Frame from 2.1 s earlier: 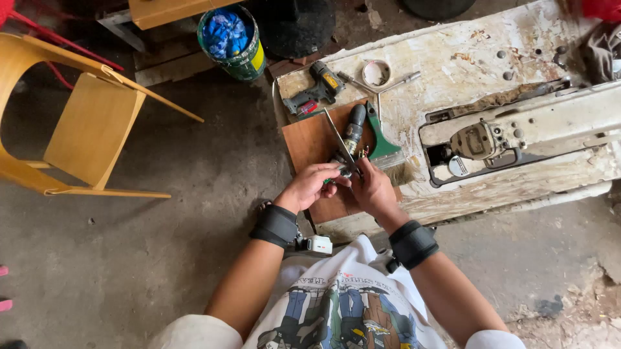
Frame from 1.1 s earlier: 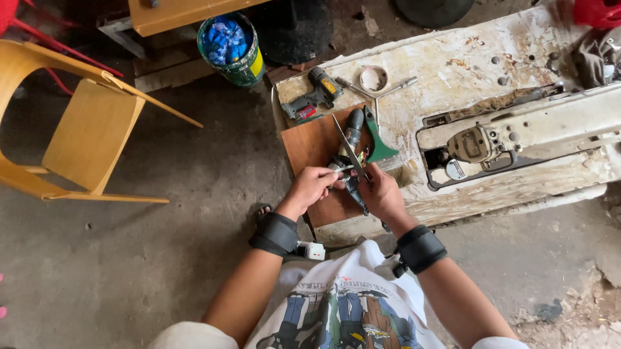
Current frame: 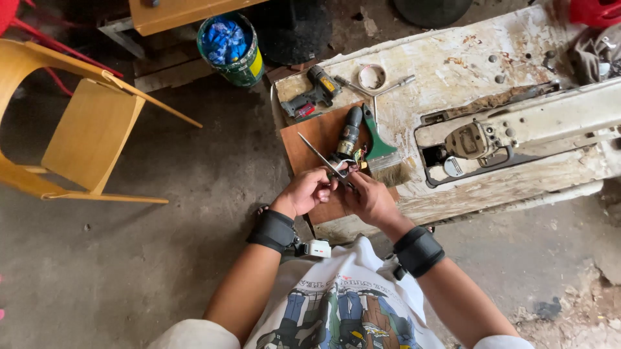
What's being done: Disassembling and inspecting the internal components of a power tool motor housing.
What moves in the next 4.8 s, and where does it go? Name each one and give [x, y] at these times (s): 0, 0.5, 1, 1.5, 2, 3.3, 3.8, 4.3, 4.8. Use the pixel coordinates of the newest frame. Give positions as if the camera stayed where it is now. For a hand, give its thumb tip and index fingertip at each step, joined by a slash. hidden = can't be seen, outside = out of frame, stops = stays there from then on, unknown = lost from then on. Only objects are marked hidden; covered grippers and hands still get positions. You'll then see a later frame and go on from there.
knife with black and yellow handle: [333, 170] [335, 177] [340, 180] [341, 172] [349, 157] [357, 154] [354, 172] [350, 169] [354, 167]
opened drill housing with motor and wiring: [343, 174] [345, 176] [348, 179] [347, 179] [347, 178] [351, 187] stops
left hand: [326, 179]/[338, 176] [322, 176]/[344, 163] [320, 182]/[345, 162] [321, 180]/[343, 160] [328, 168]/[334, 170] [341, 180]/[345, 182] [334, 180]/[343, 179] [331, 182]/[341, 178] [341, 173]/[345, 175]
right hand: [347, 191]/[345, 179] [353, 197]/[351, 186] [362, 193]/[358, 184] [360, 185]/[358, 178] [362, 175]/[365, 166] [353, 179]/[354, 166] [366, 190]/[366, 185] [364, 192]/[361, 182] [365, 190]/[362, 180]

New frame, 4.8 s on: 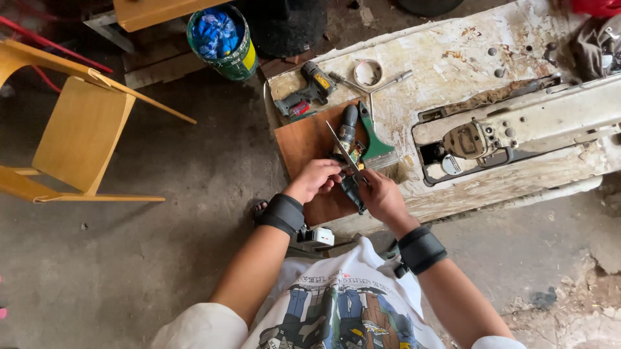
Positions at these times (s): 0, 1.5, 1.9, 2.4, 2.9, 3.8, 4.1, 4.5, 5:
knife with black and yellow handle: [351, 162] [339, 164] [337, 166] [337, 167] [337, 167] [373, 144] [387, 135] stops
green-handled paintbrush: [376, 144] [376, 144] [376, 144] [376, 144] [376, 144] [376, 144] [387, 138] [342, 155] [358, 167]
left hand: [338, 168]/[342, 169] [331, 170]/[338, 170] [333, 170]/[339, 173] [335, 176]/[347, 166] [332, 177]/[342, 156] [314, 180]/[315, 182] [314, 174]/[321, 176] [318, 174]/[332, 169] [316, 173]/[330, 165]
right hand: [362, 185]/[359, 175] [353, 183]/[350, 172] [354, 185]/[351, 174] [353, 186]/[348, 169] [353, 186]/[352, 176] [392, 157]/[404, 139] [390, 155]/[406, 141] [355, 165]/[359, 156] [375, 170]/[374, 159]

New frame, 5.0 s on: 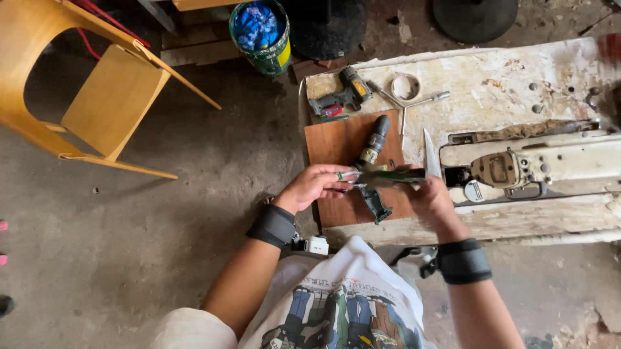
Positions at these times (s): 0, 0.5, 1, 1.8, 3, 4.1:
green-handled paintbrush: [388, 177] [408, 174] [420, 164] [415, 169] [391, 174] [384, 178]
left hand: [336, 176]/[350, 171] [334, 176]/[344, 174] [334, 173]/[343, 160] [365, 182]/[362, 178] [340, 182]/[343, 180] [332, 179]/[338, 177]
right hand: [396, 182]/[395, 172] [403, 184]/[404, 173] [406, 175]/[416, 170] [404, 180]/[412, 174] [387, 182]/[386, 173] [382, 186]/[383, 175]

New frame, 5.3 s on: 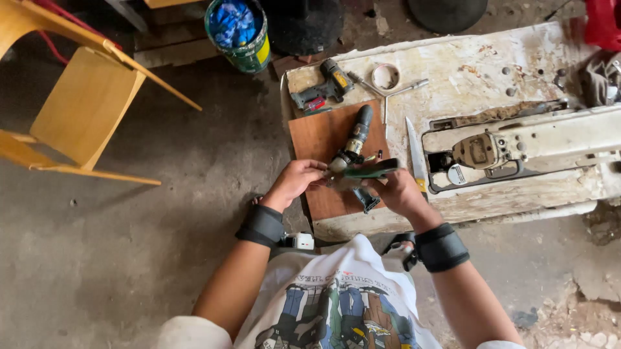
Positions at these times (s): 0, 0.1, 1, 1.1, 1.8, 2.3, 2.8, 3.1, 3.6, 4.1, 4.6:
green-handled paintbrush: [363, 173] [391, 161] [399, 126] stops
opened drill housing with motor and wiring: [355, 185] [351, 181] [351, 181] [351, 181] [349, 173] [349, 176] [350, 177] [353, 181] [354, 181] [350, 181] [349, 179]
left hand: [320, 172]/[326, 168] [314, 170]/[320, 165] [336, 165]/[339, 162] [335, 162]/[338, 160] [334, 173]/[336, 162] [342, 174]/[340, 171] [342, 173]/[346, 163] [350, 177]/[355, 164] [355, 165]/[352, 167] [343, 151]/[352, 146] [337, 177]/[331, 156]
right hand: [368, 180]/[370, 168] [391, 172]/[395, 165] [365, 173]/[364, 152] [369, 173]/[369, 159] [369, 177]/[373, 172] [375, 181]/[379, 174] [355, 192]/[362, 176] [363, 194]/[366, 178] [362, 194]/[362, 180] [358, 197]/[359, 184] [357, 187]/[363, 185]

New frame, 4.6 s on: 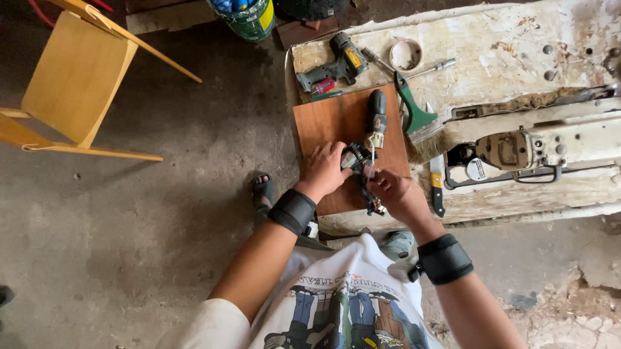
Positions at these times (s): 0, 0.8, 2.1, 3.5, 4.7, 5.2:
opened drill housing with motor and wiring: [362, 174] [369, 191] [365, 193] [367, 194] [344, 194] [344, 194]
left hand: [350, 170]/[344, 148] [348, 173]/[352, 143] [353, 169]/[352, 148] [375, 129]/[378, 124] [303, 136]/[305, 128] unknown
right hand: [370, 185]/[377, 182] [409, 158]/[410, 160] [408, 170]/[411, 165] [404, 162]/[408, 156] [413, 123]/[416, 123] [413, 68]/[426, 60]

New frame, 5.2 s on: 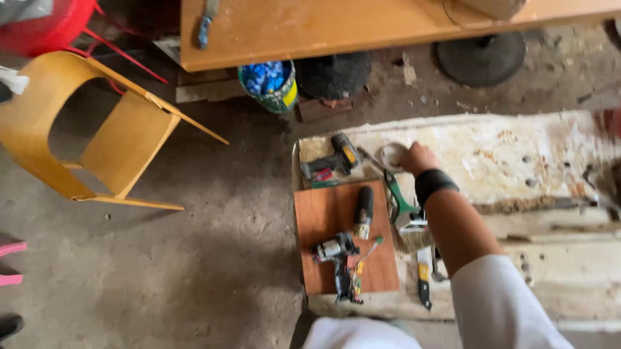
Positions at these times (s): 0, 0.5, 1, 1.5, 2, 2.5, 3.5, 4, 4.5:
roll of masking tape: [393, 156] [384, 177] outside outside outside outside outside outside outside
right hand: [402, 158]/[414, 151] [399, 171]/[407, 168] [332, 333]/[339, 328] outside outside outside outside outside outside

